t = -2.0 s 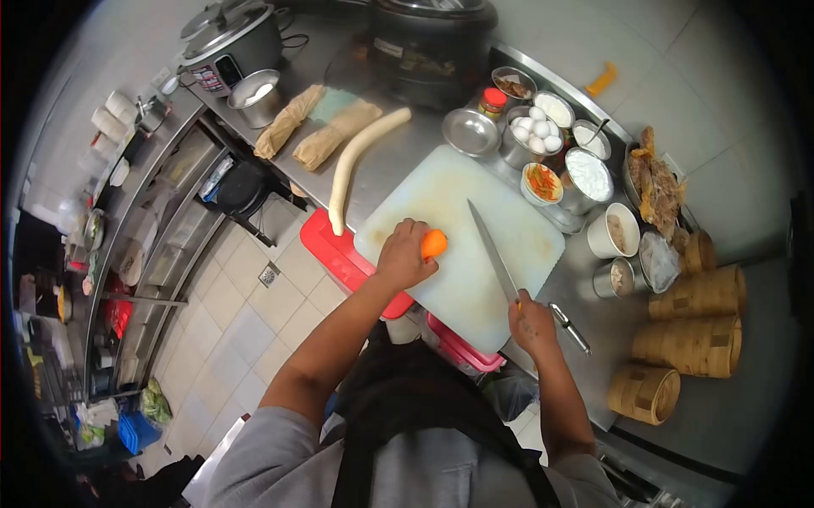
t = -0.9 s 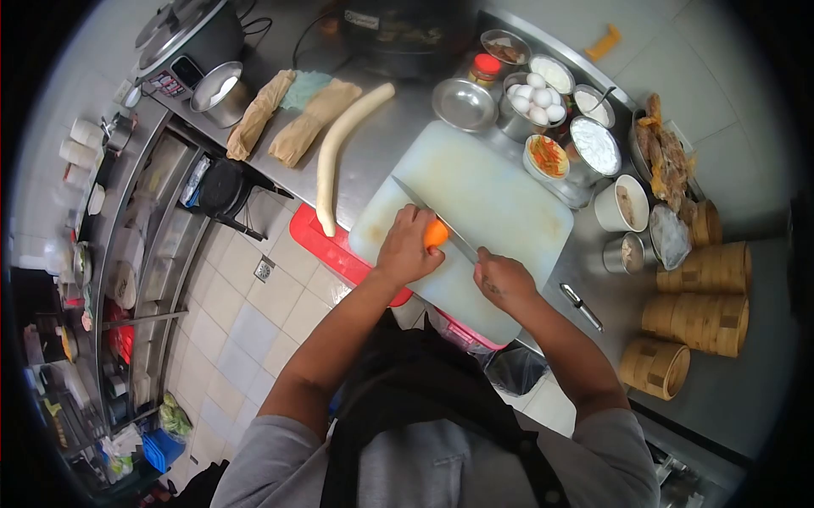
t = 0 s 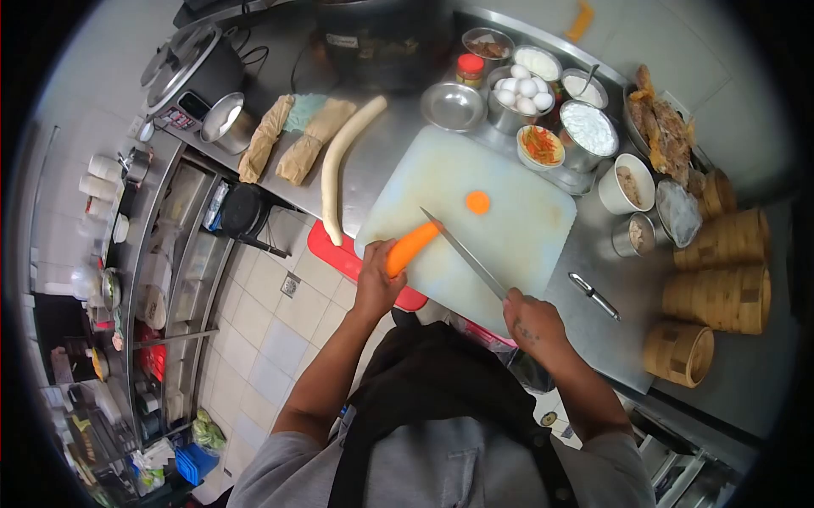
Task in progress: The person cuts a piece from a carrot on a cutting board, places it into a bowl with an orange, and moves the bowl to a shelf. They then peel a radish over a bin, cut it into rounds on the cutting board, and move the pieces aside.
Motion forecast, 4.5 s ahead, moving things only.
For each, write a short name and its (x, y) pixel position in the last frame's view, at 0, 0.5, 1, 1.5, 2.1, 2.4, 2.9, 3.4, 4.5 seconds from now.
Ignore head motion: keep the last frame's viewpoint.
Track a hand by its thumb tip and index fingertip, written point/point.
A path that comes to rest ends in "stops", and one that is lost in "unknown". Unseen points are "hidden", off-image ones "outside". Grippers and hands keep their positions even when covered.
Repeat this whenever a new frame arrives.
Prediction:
peeled carrot: (411, 248) (405, 248) (341, 309) (314, 418) outside outside (282, 507) stops
kitchen knife with yellow handle: (478, 265) (463, 245) (508, 190) (492, 197) stops
round carrot end slice: (478, 202) (478, 202) (478, 202) hidden hidden hidden hidden (314, 494) (362, 472)
left hand: (402, 268)/(391, 236) (394, 264)/(385, 234) (314, 326)/(345, 312) (299, 456)/(306, 438) outside outside outside outside outside
right hand: (509, 301)/(517, 303) (490, 277)/(496, 272) (512, 216)/(522, 197) (412, 218)/(412, 206) (373, 261)/(379, 252) (350, 376)/(356, 364) (370, 426)/(374, 423) outside (335, 481)/(346, 483)

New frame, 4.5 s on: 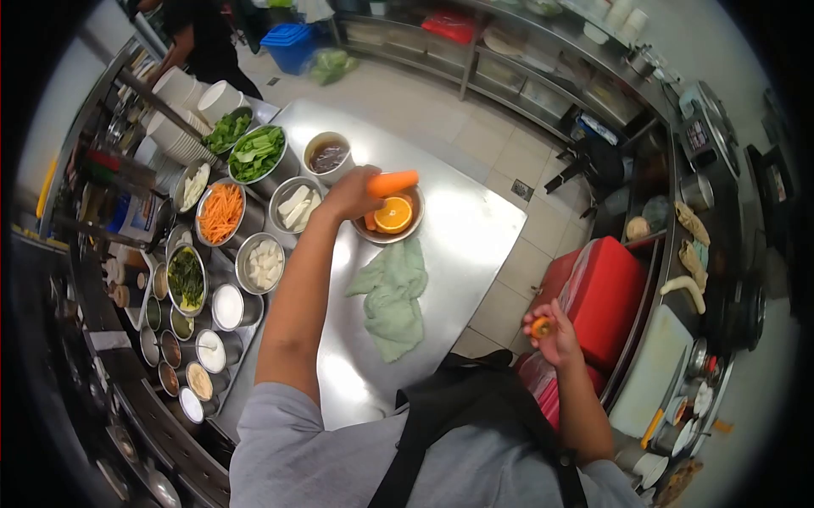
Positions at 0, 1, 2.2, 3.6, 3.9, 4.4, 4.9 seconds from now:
peeled carrot: (392, 183) (374, 185) (207, 146) (180, 159) (181, 158) (195, 148) (192, 147)
small steel bowl with orange half: (388, 212) (377, 211) (218, 168) (191, 169) (195, 176) (192, 178) (187, 180)
left hand: (385, 198)/(377, 169) (333, 217)/(326, 219) (199, 188)/(203, 189) (185, 171)/(191, 174) (186, 179)/(189, 178) (185, 186)/(190, 185) (183, 190)/(185, 191)
right hand: (552, 301)/(539, 311) (532, 428)/(538, 423) (567, 346)/(571, 344) (569, 368)/(567, 351) (566, 359)/(564, 345) (463, 227)/(465, 208) (196, 149)/(191, 130)

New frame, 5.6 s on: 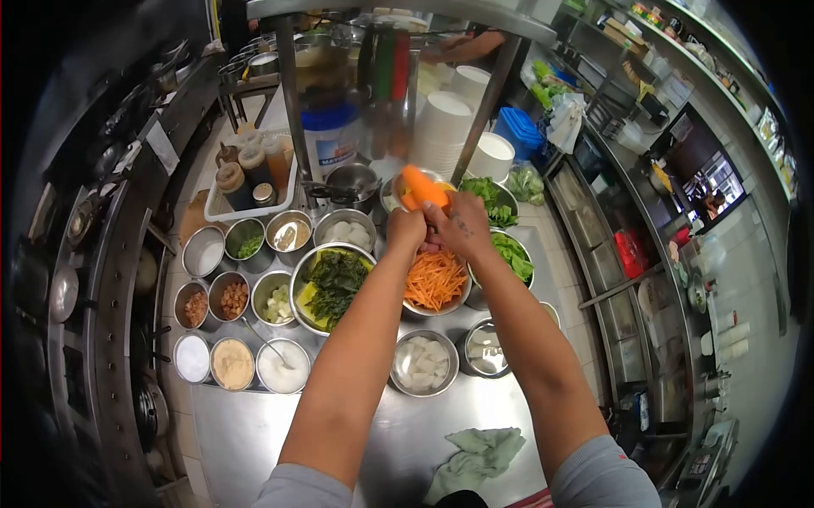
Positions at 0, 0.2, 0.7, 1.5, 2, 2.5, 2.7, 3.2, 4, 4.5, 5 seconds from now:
small steel bowl with orange half: (415, 197) (427, 200) stops
left hand: (423, 206)/(432, 211) (415, 203)/(423, 207) (385, 180)/(370, 176) (634, 507)/(627, 505) outside outside outside outside outside outside outside
right hand: (428, 205)/(449, 196) (457, 221)/(475, 205) (595, 433)/(604, 420) outside unknown

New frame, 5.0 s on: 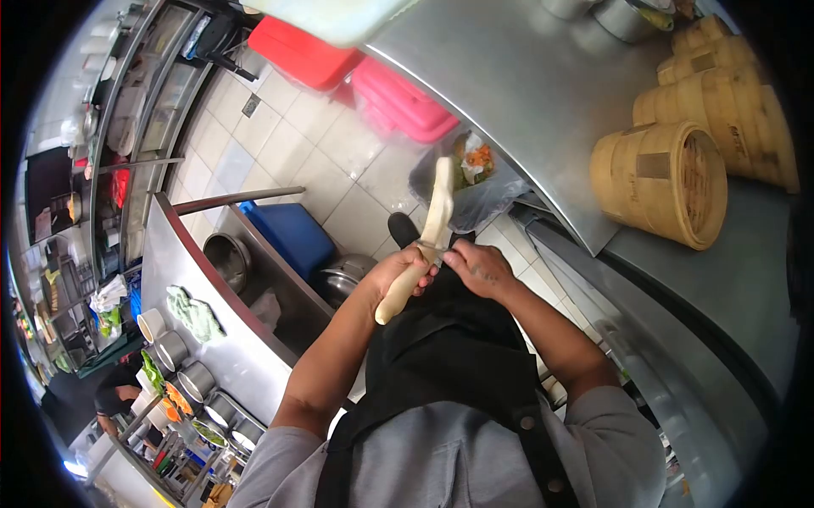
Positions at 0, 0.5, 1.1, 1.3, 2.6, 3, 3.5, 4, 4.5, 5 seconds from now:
long white radish: (429, 245) (450, 240) (452, 240) (442, 233) (422, 250) (428, 253) (432, 254) (437, 266) (429, 258) (441, 260)
metal vegetable peeler: (436, 249) (477, 171) (466, 170) (453, 209) (488, 226) (473, 216) (446, 234) (466, 184) (447, 215) (472, 203)
left hand: (424, 259)/(434, 247) (440, 256)/(450, 239) (457, 263)/(452, 252) (450, 251)/(442, 247) (431, 262)/(428, 251) (438, 275)/(435, 251) (427, 293)/(439, 256) (430, 296)/(446, 262) (423, 287)/(439, 254) (425, 293)/(444, 269)
right hand: (449, 247)/(460, 251) (477, 172)/(484, 178) (467, 177)/(478, 186) (459, 212)/(471, 217) (486, 219)/(488, 234) (472, 217)/(478, 222) (453, 238)/(467, 243) (468, 186)/(474, 199) (454, 218)/(468, 229) (458, 185)/(453, 199)

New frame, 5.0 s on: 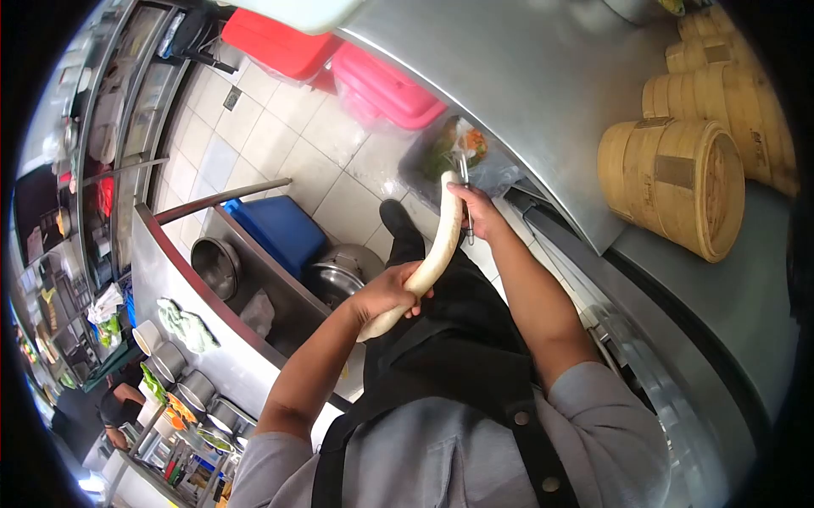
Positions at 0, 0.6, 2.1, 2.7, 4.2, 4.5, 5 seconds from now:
long white radish: (435, 264) (426, 261) (415, 264) (424, 241) (413, 239) (408, 243) (412, 250)
metal vegetable peeler: (467, 197) (436, 241) (478, 172) (437, 223) (484, 210) (474, 213) (447, 195)
left hand: (420, 300)/(439, 271) (434, 284)/(434, 254) (408, 280)/(410, 246) (432, 259)/(441, 228) (424, 252)/(421, 237) (428, 250)/(424, 233) (425, 264)/(431, 228)
right hand: (451, 176)/(446, 191) (443, 243)/(458, 247) (479, 169)/(489, 181) (445, 226)/(463, 231) (482, 211)/(482, 223) (473, 211)/(477, 220) (456, 198)/(463, 205)

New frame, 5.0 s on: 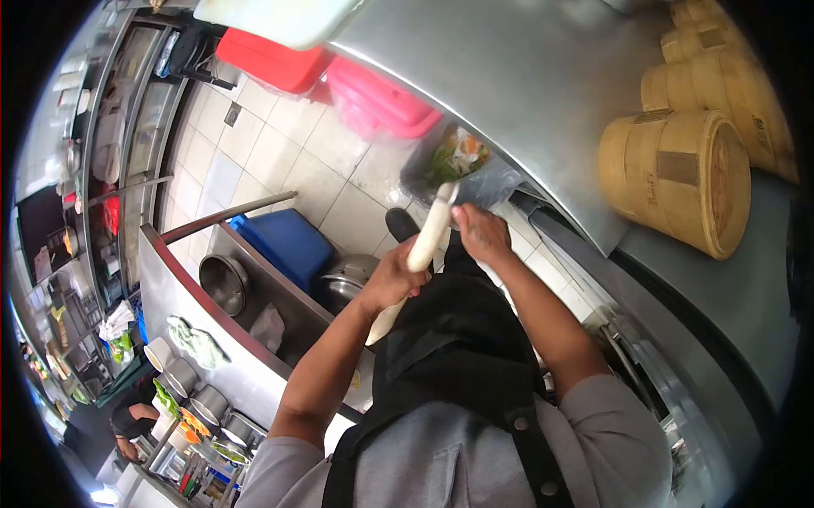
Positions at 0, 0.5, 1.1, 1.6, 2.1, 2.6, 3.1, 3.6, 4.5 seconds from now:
long white radish: (416, 262) (413, 266) (415, 265) (423, 244) (409, 260) (404, 259) (396, 259) (420, 254) (409, 267)
metal vegetable peeler: (449, 203) (443, 205) (469, 185) (431, 226) (469, 187) (467, 187) (487, 214) (426, 228) (458, 192)
left hand: (429, 275)/(434, 238) (423, 283)/(425, 239) (407, 284)/(411, 237) (438, 251)/(437, 230) (420, 276)/(425, 243) (412, 279)/(418, 249) (409, 258)/(407, 234) (433, 253)/(435, 228) (419, 279)/(423, 240)
right hand: (458, 206)/(466, 213) (451, 204)/(457, 210) (468, 180)/(475, 190) (444, 229)/(452, 234) (469, 178)/(472, 190) (467, 184)/(473, 193) (483, 215)/(487, 228) (440, 234)/(449, 236) (460, 190)/(466, 197)

